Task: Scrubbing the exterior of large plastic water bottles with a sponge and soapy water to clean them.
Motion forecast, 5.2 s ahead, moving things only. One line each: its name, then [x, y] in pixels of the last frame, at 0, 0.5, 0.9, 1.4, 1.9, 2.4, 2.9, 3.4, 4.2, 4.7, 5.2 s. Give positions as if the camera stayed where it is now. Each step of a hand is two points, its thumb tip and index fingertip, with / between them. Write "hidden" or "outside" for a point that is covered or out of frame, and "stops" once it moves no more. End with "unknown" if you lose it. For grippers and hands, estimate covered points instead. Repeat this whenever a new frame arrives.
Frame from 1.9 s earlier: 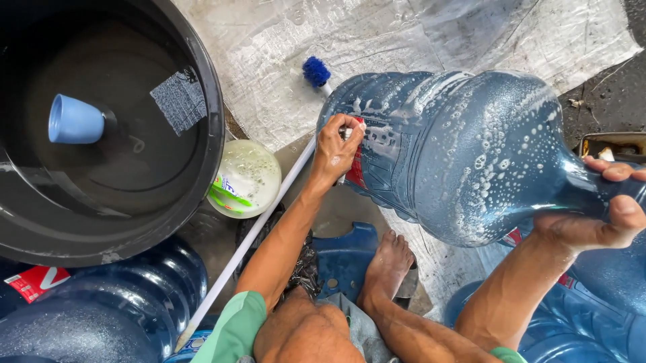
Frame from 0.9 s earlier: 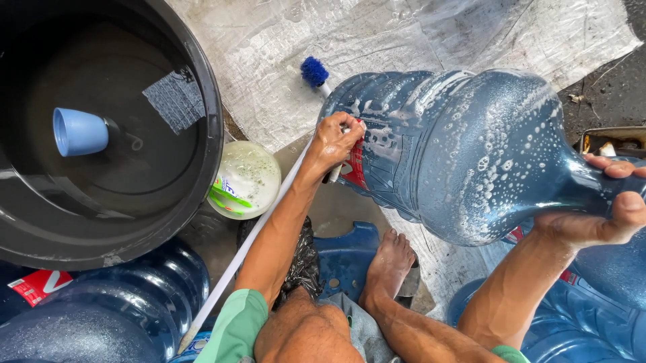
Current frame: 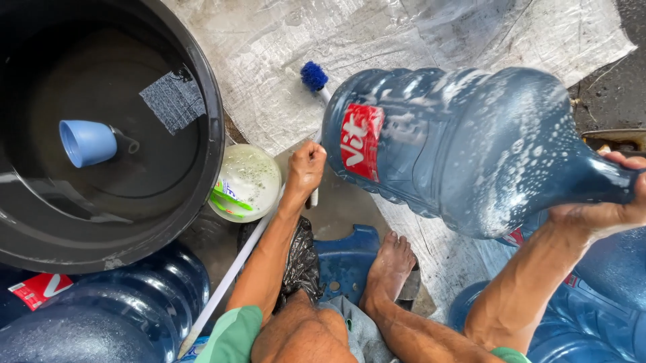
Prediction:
large blue water bottle with red Vit label: [474, 149] [467, 147] [467, 145] [473, 135] [463, 140] [479, 137] [475, 140] [475, 141] [477, 143] [444, 149] [451, 138]
small dark scrub brush with white bristles: [314, 195] [329, 177] [324, 200] [321, 186] [319, 172] [300, 166] [281, 160] [261, 153] hidden hidden hidden
left hand: [323, 147]/[323, 159] [360, 132]/[350, 146] [347, 154]/[339, 169] [257, 117]/[255, 105] [348, 122]/[339, 131] [300, 115]/[298, 130] [267, 150]/[263, 164] [254, 98]/[263, 103] [264, 187]/[253, 187] [387, 128]/[377, 93] [396, 145]/[387, 110]
right hand: [645, 181]/[627, 168] [634, 174]/[618, 161] [641, 168]/[623, 152] outside/[618, 137] [632, 157]/[612, 146] outside/[630, 147] outside/[636, 147] unknown

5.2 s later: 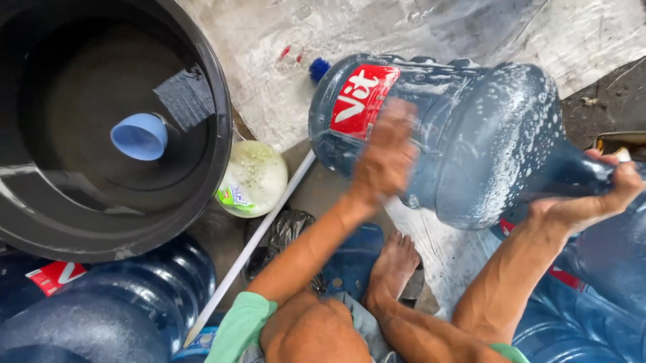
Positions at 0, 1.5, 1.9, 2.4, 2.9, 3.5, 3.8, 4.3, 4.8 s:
large blue water bottle with red Vit label: [459, 139] [456, 128] [463, 126] [450, 132] [457, 133] [465, 137] [470, 136] [463, 145] [473, 163]
small dark scrub brush with white bristles: hidden [387, 156] [405, 149] [376, 70] [367, 51] [352, 58] [337, 149] [306, 122] [322, 140]
left hand: [402, 146]/[394, 111] [402, 149]/[391, 110] [420, 154]/[402, 110] [383, 84]/[376, 46] [370, 65]/[366, 30] [350, 68]/[345, 40] [341, 157]/[324, 133] [315, 138]/[298, 100] [328, 151]/[314, 122]
right hand: [627, 174]/[604, 169] [588, 196]/[604, 174] [621, 173]/[628, 161] [605, 174]/[623, 153] [615, 187]/[623, 166] [620, 192]/[626, 174] [632, 192]/[636, 173] [610, 176]/[642, 165] outside/[644, 183]

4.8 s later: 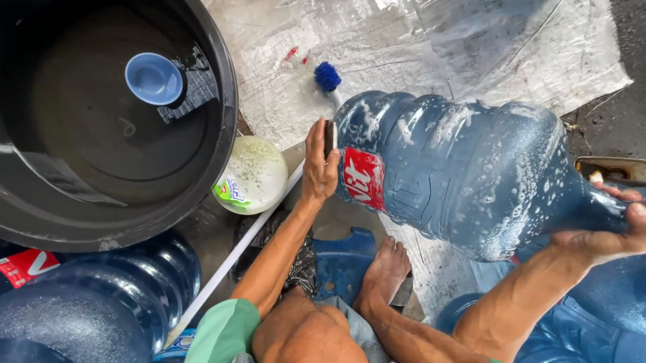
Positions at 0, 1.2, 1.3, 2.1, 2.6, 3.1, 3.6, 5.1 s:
large blue water bottle with red Vit label: [472, 173] [477, 159] [473, 155] [468, 156] [474, 154] [482, 141] [471, 140] [470, 162]
small dark scrub brush with white bristles: [330, 139] [361, 181] [361, 165] [391, 89] [394, 156] [392, 178] [412, 145] [411, 187]
left hand: [335, 150]/[323, 120] [373, 187]/[357, 158] [373, 175]/[359, 144] [394, 106]/[394, 74] [403, 168]/[400, 131] [404, 187]/[395, 158] [419, 163]/[420, 123] [421, 194]/[415, 159]
right hand: [638, 212]/[630, 202] outside/[626, 169] outside/[625, 170] [638, 190]/[630, 175] [645, 190]/[638, 178] outside/[641, 175] [630, 167]/[644, 157] [629, 188]/[640, 183]

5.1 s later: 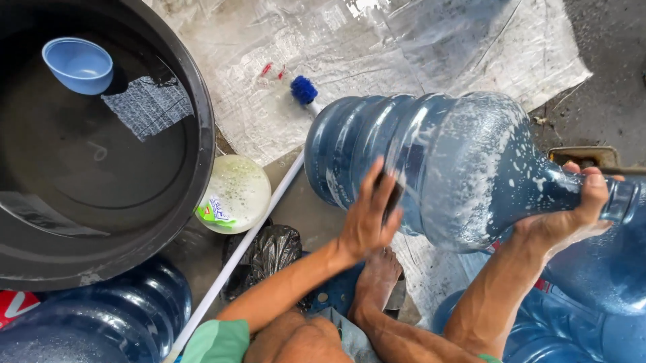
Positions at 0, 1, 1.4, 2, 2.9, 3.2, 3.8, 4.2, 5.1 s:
large blue water bottle with red Vit label: [446, 166] [435, 178] [444, 182] [465, 150] [455, 143] [451, 158] [443, 173] [447, 151] [420, 157]
small dark scrub brush with white bristles: [391, 196] [425, 89] [370, 178] [378, 195] [352, 104] [361, 88] [362, 94] [344, 178] [321, 157]
left hand: [401, 201]/[391, 169] [423, 102]/[434, 66] [380, 193]/[374, 157] [387, 203]/[377, 176] [360, 118]/[348, 88] [363, 99]/[361, 70] [363, 106]/[371, 81] [358, 187]/[339, 159] [330, 172]/[314, 139]
right hand: [594, 182]/[604, 177] [565, 211]/[598, 189] [577, 192]/[605, 175] [609, 164]/[596, 171] [584, 176]/[598, 170] [581, 182]/[598, 165] [575, 199]/[594, 181] [595, 168]/[591, 156] [510, 140]/[506, 144]

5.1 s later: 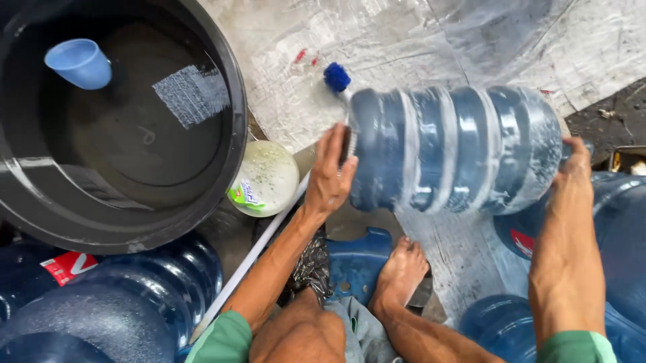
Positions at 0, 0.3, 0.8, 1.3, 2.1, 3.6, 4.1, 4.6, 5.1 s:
large blue water bottle with red Vit label: [456, 149] [457, 147] [467, 130] [469, 122] [503, 120] [478, 123] [469, 126] [465, 143] [466, 148]
small dark scrub brush with white bristles: [346, 146] [361, 152] [358, 151] [354, 150] [396, 84] [388, 80] [371, 130] [388, 128] [396, 131]
left hand: [354, 162]/[340, 128] [369, 163]/[353, 129] [274, 175]/[268, 164] [358, 166]/[352, 129] [411, 94]/[400, 59] [403, 98]/[393, 65] [398, 150]/[372, 97] [415, 139]/[388, 93] [411, 158]/[412, 108]
right hand: [564, 132]/[558, 137] [514, 134]/[543, 118] [394, 127]/[387, 106] [404, 108]/[399, 91] [447, 108]/[435, 78] [416, 126]/[416, 101] [407, 132]/[405, 113] [410, 166]/[407, 145] [414, 184]/[408, 165]

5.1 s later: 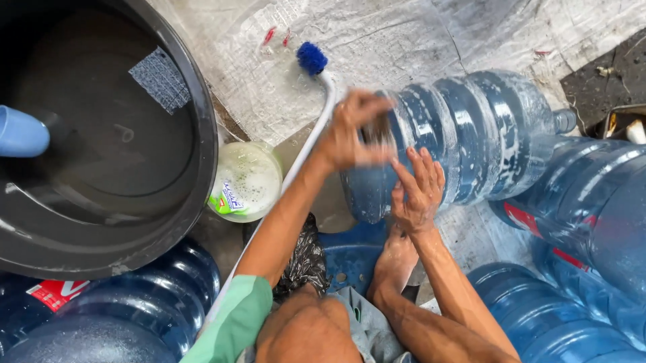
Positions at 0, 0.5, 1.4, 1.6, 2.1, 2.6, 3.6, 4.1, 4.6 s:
large blue water bottle with red Vit label: [452, 141] [447, 142] [446, 135] [449, 133] [452, 112] [454, 108] [455, 114] [455, 99] [455, 100]
small dark scrub brush with white bristles: [376, 127] [345, 118] [340, 134] [341, 112] [342, 139] [362, 165] [380, 160] [368, 165] [376, 159]
left hand: [394, 155]/[391, 100] [367, 142]/[353, 98] [365, 146]/[333, 113] [360, 121]/[328, 88] [369, 159]/[313, 115] [384, 180]/[336, 135] [388, 176]/[392, 111] [379, 190]/[376, 136] [382, 184]/[379, 133]
right hand: [399, 182]/[392, 162] [400, 179]/[392, 159] [397, 149]/[386, 127] [395, 135]/[384, 116] [389, 90]/[377, 79] [391, 86]/[377, 75] [408, 102]/[389, 81] [402, 83]/[382, 69] [397, 71]/[376, 59]

